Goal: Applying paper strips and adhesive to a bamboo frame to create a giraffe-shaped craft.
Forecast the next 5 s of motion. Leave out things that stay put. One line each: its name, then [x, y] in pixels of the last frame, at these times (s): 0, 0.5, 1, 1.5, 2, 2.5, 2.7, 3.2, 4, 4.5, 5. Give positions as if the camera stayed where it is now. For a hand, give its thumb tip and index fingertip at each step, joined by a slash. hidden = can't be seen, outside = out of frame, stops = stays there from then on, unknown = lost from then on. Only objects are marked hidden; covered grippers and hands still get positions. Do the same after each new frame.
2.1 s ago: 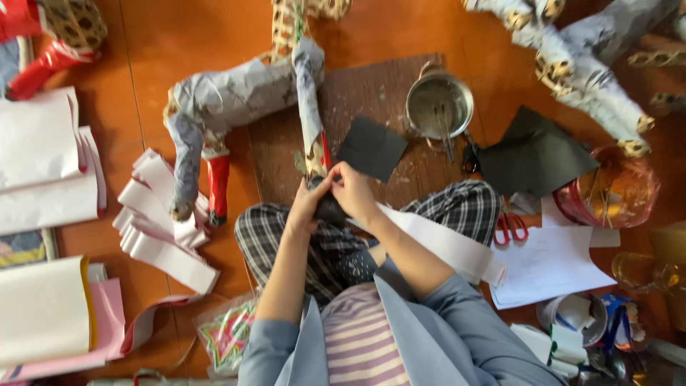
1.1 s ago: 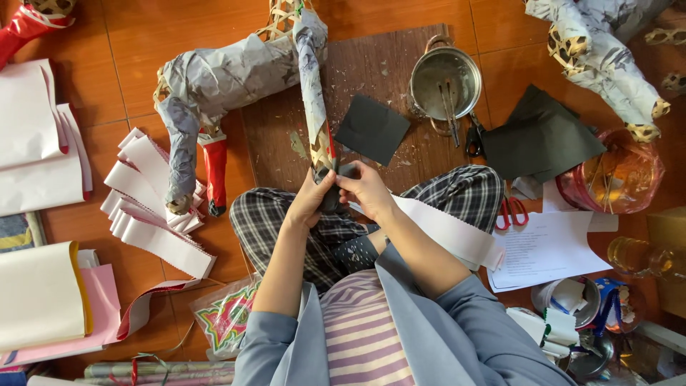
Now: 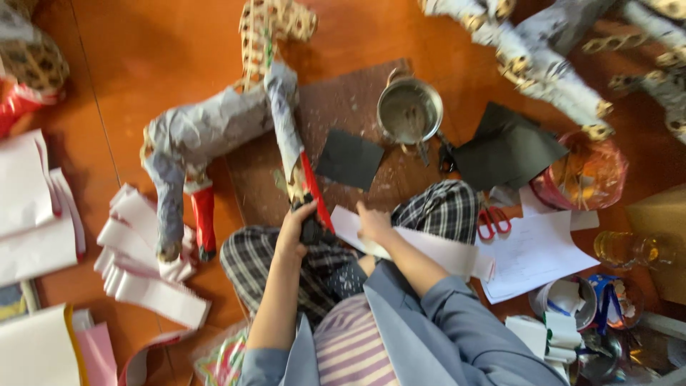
red and white paper strip: [418, 247] [379, 208] [379, 226] [446, 149] [417, 171] [369, 214] [370, 208] [355, 199] [351, 187] stops
left hand: [314, 202]/[316, 203] [313, 203]/[313, 204] [315, 203]/[315, 205] [312, 202]/[313, 208] [309, 195]/[314, 199] [307, 202]/[314, 196] [289, 189]/[303, 189] [292, 213]/[297, 212] [292, 215]/[298, 220] [299, 205]/[310, 202] [323, 209]/[311, 206]
right hand: [357, 234]/[360, 205] [371, 175]/[367, 174] [410, 108]/[415, 90] [385, 118]/[378, 118] [343, 157]/[325, 134] [321, 221]/[305, 208] [315, 220]/[303, 208] [312, 227]/[298, 210] [335, 209]/[333, 203] [334, 210]/[332, 206] [308, 198]/[307, 208]

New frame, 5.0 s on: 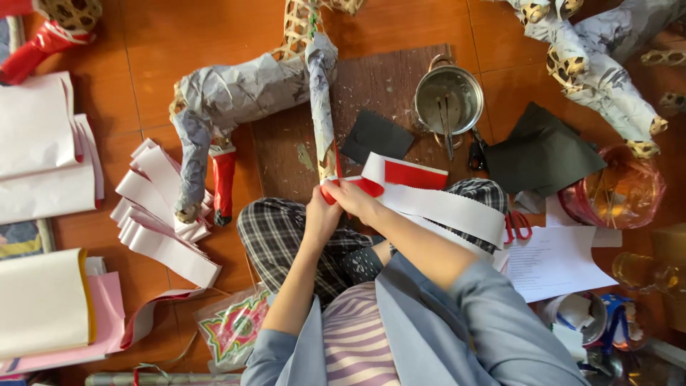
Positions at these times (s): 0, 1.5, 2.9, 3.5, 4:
paper-covered bamboo animal frame: [257, 88] [239, 93] [235, 100] [229, 100] [224, 98]
red and white paper strip: [373, 177] [358, 152] [347, 133] [310, 169] [319, 122]
left hand: [342, 193]/[329, 188] [335, 182]/[321, 173] [324, 165]/[305, 152] [321, 163]/[283, 134] [340, 125]/[308, 87]
right hand: [327, 180]/[325, 190] [342, 174]/[336, 177] [335, 163]/[331, 169] [297, 139]/[291, 145] [327, 140]/[320, 138]

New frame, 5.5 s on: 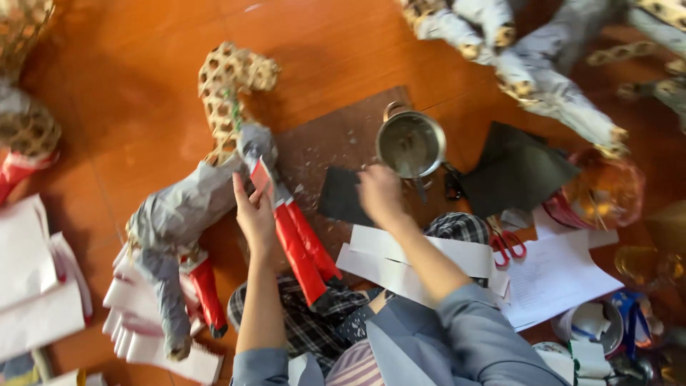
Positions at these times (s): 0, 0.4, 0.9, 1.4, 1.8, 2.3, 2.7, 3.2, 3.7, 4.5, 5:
paper-covered bamboo animal frame: [198, 199] [210, 200] [205, 202] [216, 200] [214, 200] [214, 200] [212, 199] [210, 201] [209, 200] [207, 184] [210, 212]
red and white paper strip: [292, 241] [301, 250] [293, 245] [297, 259] [291, 258] [292, 258] [294, 256] [298, 260] [297, 256] [288, 237] [295, 267]
long thin glue brush: [415, 172] [417, 155] [406, 182] [298, 204] [297, 209] [297, 204] [309, 173] [405, 180] [431, 190] stops
left hand: [263, 194]/[229, 176] [268, 179]/[266, 175] [261, 182]/[257, 166] [270, 193]/[268, 176] [272, 200]/[265, 176] [275, 202]/[265, 177] [274, 203]/[261, 172] [279, 186]/[259, 166] [256, 181]/[276, 169] [287, 191]/[253, 179] [301, 226]/[264, 210]
right hand: [359, 185]/[361, 178] [426, 165]/[427, 160] [425, 201]/[416, 197] [333, 227]/[318, 210] [335, 233]/[319, 215] [333, 221]/[316, 203] [339, 203]/[328, 186] [401, 191]/[400, 185] [275, 200]/[290, 199] [297, 193]/[295, 197] [275, 196]/[275, 206]

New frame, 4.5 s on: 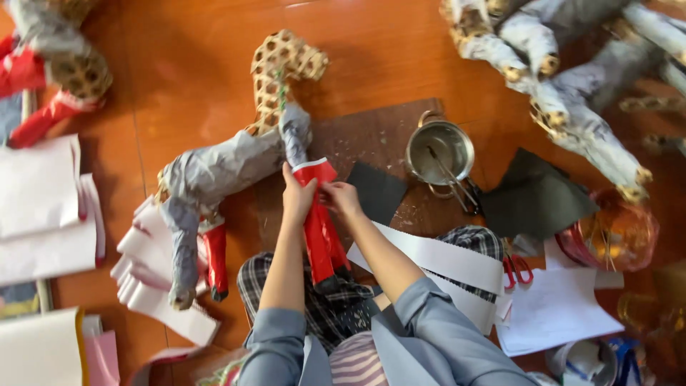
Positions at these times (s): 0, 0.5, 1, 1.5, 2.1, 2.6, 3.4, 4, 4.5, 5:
paper-covered bamboo animal frame: [236, 163] [235, 190] [245, 178] [260, 123] [295, 130] stops
black paper square: [376, 192] [376, 192] [376, 192] [377, 193] [377, 194] [349, 241] [337, 272] [345, 280] [326, 262] [308, 250]
red and white paper strip: [316, 220] [321, 250] [321, 249] [377, 188] stops
left hand: [314, 180]/[283, 163] [325, 215]/[291, 195] [189, 340]/[206, 320] [213, 246]/[222, 235] [282, 282]/[293, 262] [332, 282]/[330, 258] [312, 281]/[321, 274] [308, 267]/[331, 264] [298, 268]/[307, 258] [295, 263]/[311, 252]
right hand: [322, 184]/[319, 188] [302, 183]/[299, 193] [314, 179]/[308, 164] [400, 203]/[386, 193] [372, 220]/[372, 215] [343, 263]/[350, 263] [363, 251]/[357, 244] [359, 311]/[351, 311] [350, 259]/[347, 252] [337, 296]/[308, 278]

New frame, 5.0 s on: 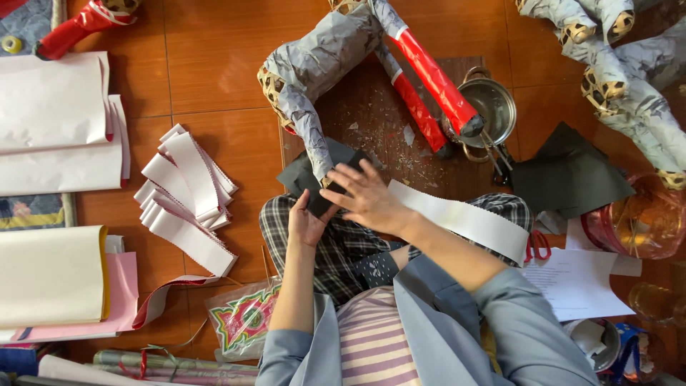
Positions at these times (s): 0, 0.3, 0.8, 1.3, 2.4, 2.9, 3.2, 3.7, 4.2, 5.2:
paper-covered bamboo animal frame: [326, 56] [328, 54] [324, 54] [323, 56] [320, 69] [320, 67] [318, 67] [315, 67] [315, 68] [312, 60]
black paper square: [319, 178] [315, 180] [319, 175] [324, 179] [338, 186] [341, 181] [337, 181] [328, 183] stops
left hand: [305, 190]/[322, 183] [305, 191]/[324, 183] [323, 182]/[313, 172] [321, 172]/[315, 165] [321, 182]/[306, 169] [324, 172]/[297, 163] [327, 171]/[303, 157] [324, 169]/[318, 154] [326, 165]/[337, 164] [328, 162]/[327, 153]
right hand: [345, 219]/[322, 192] [338, 207]/[327, 198] [323, 165]/[332, 159] [322, 155]/[329, 155] [355, 201]/[369, 184] [357, 175]/[361, 174] [340, 162]/[347, 160] [314, 161]/[319, 155] [320, 174]/[322, 149] [369, 142]/[353, 138]

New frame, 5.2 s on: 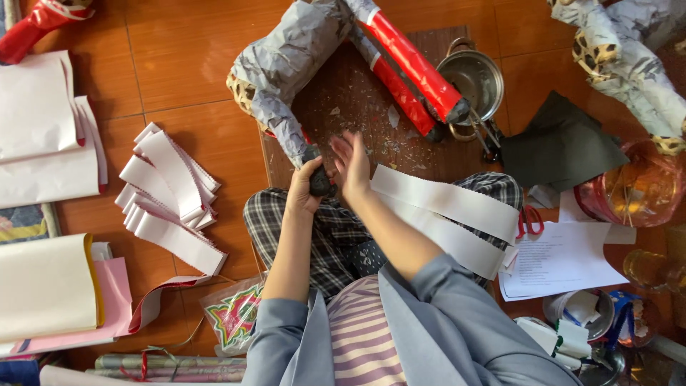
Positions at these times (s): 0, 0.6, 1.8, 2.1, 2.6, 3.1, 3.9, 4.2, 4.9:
red and white paper strip: [450, 200] [450, 203] [498, 135] [474, 112] [489, 112] [393, 178] [347, 170] [351, 162] [372, 168]
left hand: [319, 158]/[317, 149] [311, 158]/[312, 159] [305, 161]/[314, 160] [308, 162]/[314, 159] [296, 151]/[309, 157] [310, 161]/[320, 152] [291, 175]/[294, 171] [292, 174]/[294, 169] [296, 179]/[292, 161]
right hand: [360, 135]/[344, 131] [384, 184]/[393, 160] [431, 88]/[429, 90] [441, 85]/[437, 84] [475, 71]/[471, 57] [306, 181]/[292, 172] [342, 172]/[340, 195] [343, 155]/[342, 152] [339, 154]/[342, 154]

